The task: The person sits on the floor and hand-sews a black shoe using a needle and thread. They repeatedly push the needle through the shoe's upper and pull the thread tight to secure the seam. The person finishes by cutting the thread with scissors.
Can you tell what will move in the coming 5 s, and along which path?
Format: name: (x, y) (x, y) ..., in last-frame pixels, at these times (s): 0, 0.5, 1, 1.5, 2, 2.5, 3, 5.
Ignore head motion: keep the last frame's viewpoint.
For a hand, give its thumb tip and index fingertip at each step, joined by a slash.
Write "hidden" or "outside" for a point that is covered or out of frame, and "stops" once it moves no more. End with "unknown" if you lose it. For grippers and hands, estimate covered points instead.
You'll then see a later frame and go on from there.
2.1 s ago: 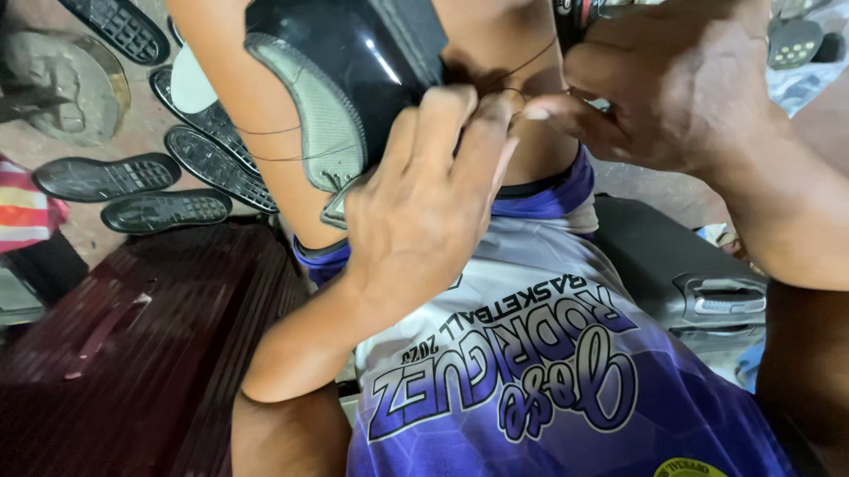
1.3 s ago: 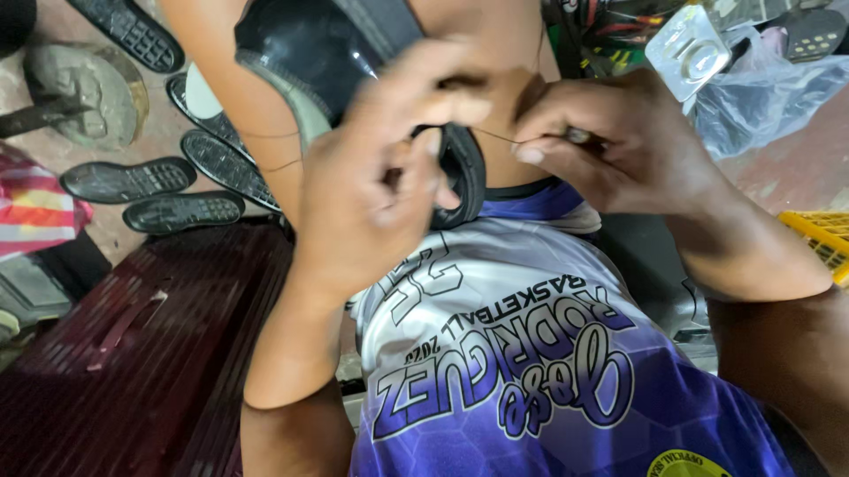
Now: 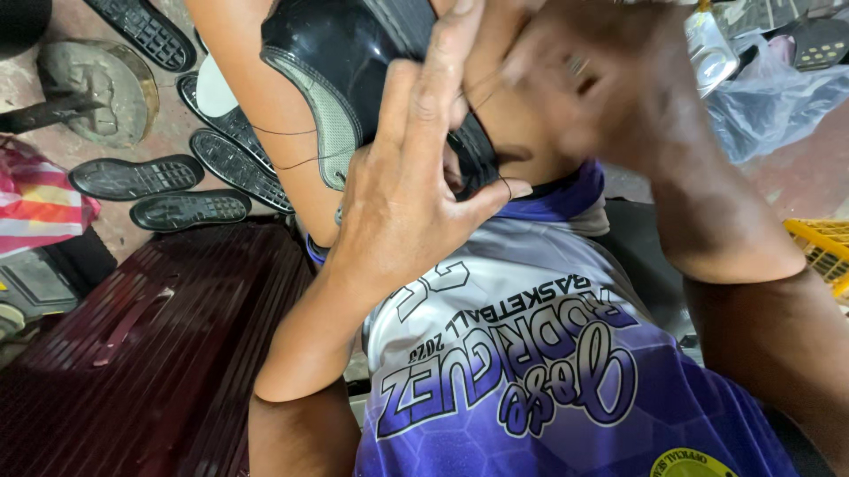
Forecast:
glossy black shoe: (371, 73) (371, 67) (402, 97) (384, 110) (386, 103) (406, 102) (405, 102) outside
sewing awl with brass collar: (581, 73) (575, 98) (569, 126) (492, 139) (484, 131) (529, 124) (573, 118) hidden
black thread: (488, 98) (509, 78) (501, 98) (260, 136) (269, 134) (502, 94) (501, 119) hidden
left hand: (515, 189)/(446, 17) (513, 173)/(446, 14) (344, 143)/(325, 112) (357, 160)/(317, 194) (198, 166)/(171, 168) (374, 154)/(366, 152) (380, 148)/(350, 175) (279, 62)/outside
right hand: (545, 58)/(549, 62) (642, 91)/(618, 62) (541, 146)/(546, 73) (429, 171)/(457, 93) (427, 172)/(455, 90) (519, 185)/(534, 49) (522, 128)/(534, 120) unknown

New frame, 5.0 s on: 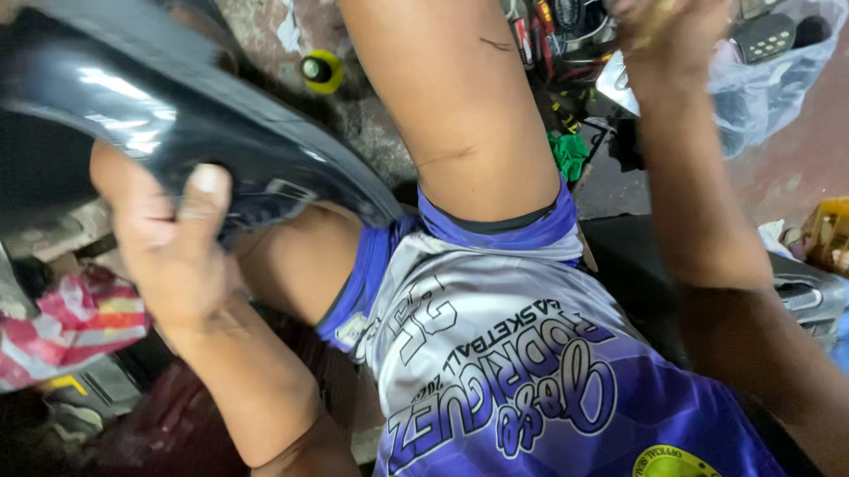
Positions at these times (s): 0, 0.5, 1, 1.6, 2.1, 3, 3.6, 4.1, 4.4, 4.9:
glossy black shoe: (186, 119) (164, 31) (182, 25) outside outside (354, 115) (228, 204) (251, 221) (260, 223) (248, 201)
large metal scissors: hidden hidden hidden hidden hidden (606, 69) (587, 192) (414, 196) (398, 188) (451, 142)
black thread: hidden (270, 176) (271, 169) (268, 111) (293, 125) (268, 209) (247, 279) (267, 300) (266, 293) outside
left hand: (220, 190)/(183, 156) (121, 31)/outside (130, 19)/(112, 20) outside outside/(160, 51) (364, 123)/(371, 116) (237, 315)/(271, 289) (257, 326)/(288, 297) (249, 323)/(287, 296) (119, 301)/(10, 277)

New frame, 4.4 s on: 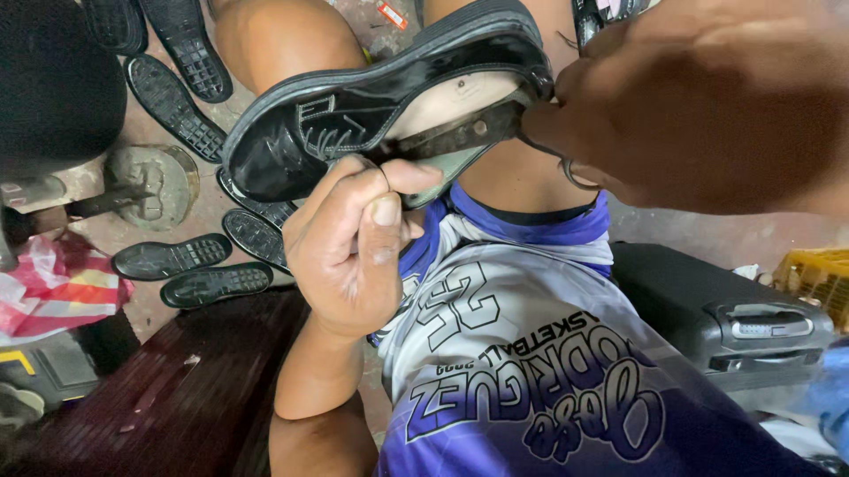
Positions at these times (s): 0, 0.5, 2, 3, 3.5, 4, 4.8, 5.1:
glossy black shoe: (385, 109) (380, 81) outside outside outside outside outside outside
large metal scissors: (484, 129) (543, 89) outside (614, 105) (600, 111) (577, 84) (572, 81) outside
black thread: (385, 178) (36, 107) (402, 48) (388, 28) (379, 17) (400, 27) outside outside
left hand: (379, 193)/(411, 181) (235, 156)/(122, 108) (449, 54)/(421, 22) outside (413, 37)/(401, 59) (436, 42)/(423, 58) (403, 52)/(400, 46) (367, 15)/outside
right hand: (604, 150)/(596, 141) (646, 135)/(631, 87) outside (630, 211)/(654, 171) (641, 208)/(669, 155) (624, 170)/(658, 115) (655, 164)/(669, 120) (699, 53)/(701, 64)

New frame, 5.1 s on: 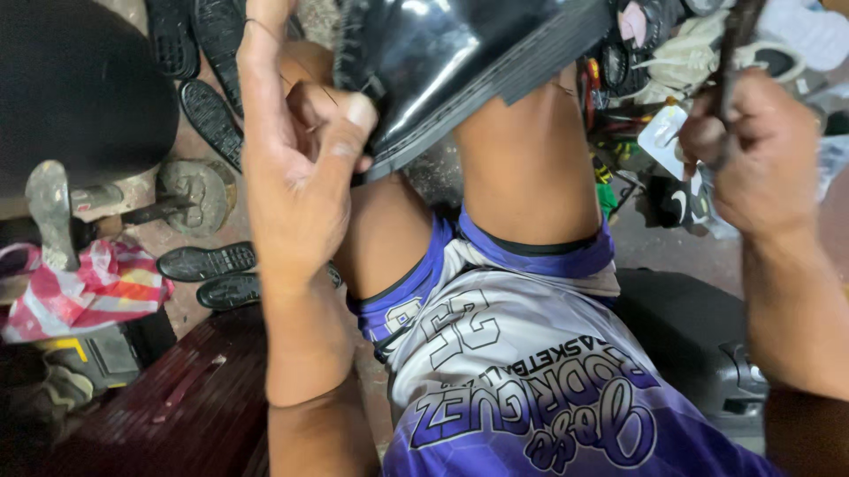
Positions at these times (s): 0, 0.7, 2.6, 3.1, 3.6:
glossy black shoe: (444, 66) (328, 4) hidden outside outside
large metal scissors: (734, 53) (586, 107) hidden hidden hidden
left hand: (367, 105)/(288, 7) (299, 40)/(268, 35) outside outside outside
right hand: (693, 118)/(694, 128) (553, 109)/(581, 96) unknown

